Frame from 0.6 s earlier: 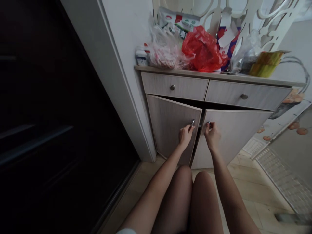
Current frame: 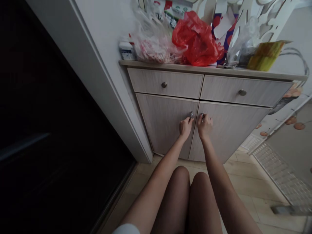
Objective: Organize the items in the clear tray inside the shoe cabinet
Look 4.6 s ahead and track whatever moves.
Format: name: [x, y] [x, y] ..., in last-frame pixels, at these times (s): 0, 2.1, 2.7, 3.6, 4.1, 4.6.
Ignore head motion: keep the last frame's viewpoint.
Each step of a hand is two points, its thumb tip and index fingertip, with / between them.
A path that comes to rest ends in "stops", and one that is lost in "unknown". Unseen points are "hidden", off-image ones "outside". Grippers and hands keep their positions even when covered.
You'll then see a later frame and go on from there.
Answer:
light wood cabinet door: [169, 127] [168, 129] [168, 131] [145, 146] [120, 146] [107, 145]
light wood cabinet door: [228, 132] [229, 135] [229, 137] [245, 158] [262, 165] [293, 176]
left hand: [193, 119]/[192, 121] [185, 115]/[189, 128] [190, 125]/[190, 125] [139, 160]/[138, 158] [93, 166]/[92, 168] [152, 139]/[148, 134]
right hand: [202, 116]/[202, 117] [211, 117]/[204, 127] [204, 126]/[202, 125] [256, 178]/[254, 174] unknown

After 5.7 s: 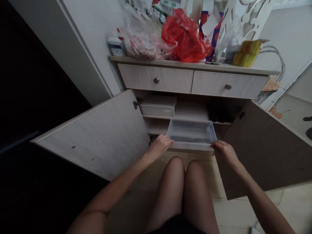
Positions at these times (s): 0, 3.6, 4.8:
clear plastic tray: [191, 135] [188, 160] [187, 160]
navy folded umbrella: hidden [215, 119] [188, 158]
left hand: [173, 143]/[173, 145] [161, 160]/[165, 155] [162, 160]/[166, 155]
right hand: [212, 145]/[210, 146] [223, 126]/[224, 125] [208, 135]/[208, 132]

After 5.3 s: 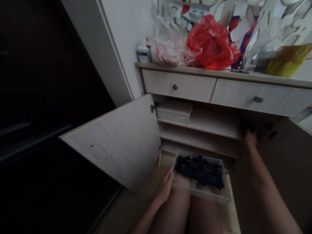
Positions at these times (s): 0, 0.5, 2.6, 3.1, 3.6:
clear plastic tray: [200, 177] [200, 177] hidden [207, 178] [223, 150]
white box-shaped tray housing: [174, 111] [174, 111] [179, 115] [174, 118] [166, 135]
black folded umbrella: [199, 164] [199, 164] [199, 164] [207, 165] [227, 141]
navy folded umbrella: [200, 175] [200, 175] [200, 175] [206, 175] [222, 149]
dark patterned folded umbrella: [246, 127] [229, 147] [197, 184] [206, 184] [216, 155]
left hand: [171, 171]/[176, 166] [172, 171]/[176, 165] [178, 111]/[173, 107] [159, 118]/[158, 120] [147, 140]/[148, 139]
right hand: [243, 134]/[243, 134] [248, 161]/[248, 156] unknown

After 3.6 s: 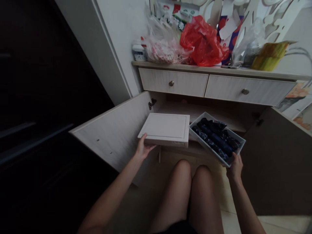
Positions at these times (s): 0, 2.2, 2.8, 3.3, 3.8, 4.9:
white box-shaped tray housing: [165, 129] [188, 133] [197, 117] [197, 116] [198, 112] [199, 108]
left hand: [147, 135]/[148, 134] [169, 136]/[169, 135] [181, 116]/[179, 118] [181, 117]/[175, 114] [184, 115]/[184, 114] [185, 108]/[185, 110]
right hand: [232, 152]/[230, 145] [213, 133]/[207, 135] unknown

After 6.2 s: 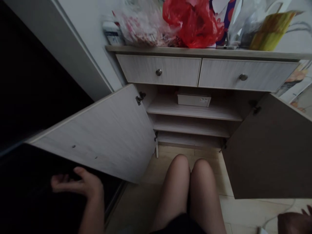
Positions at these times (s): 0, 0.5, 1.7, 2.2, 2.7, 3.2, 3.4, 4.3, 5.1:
light wood cabinet door: [107, 135] hidden [164, 121] [165, 118] [164, 118] [164, 119] stops
light wood cabinet door: [268, 150] hidden [226, 124] [227, 122] [228, 121] [229, 123] [229, 123] [229, 123] hidden

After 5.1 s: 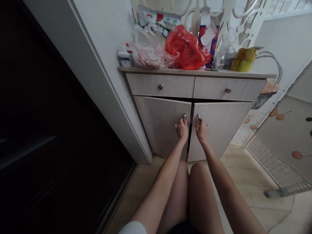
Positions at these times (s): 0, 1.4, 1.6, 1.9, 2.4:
light wood cabinet door: [164, 129] [119, 144] [110, 141] stops
left hand: [184, 121]/[184, 121] [91, 162]/[91, 159] [116, 163]/[97, 159] [181, 115]/[180, 109] [183, 112]/[181, 106]

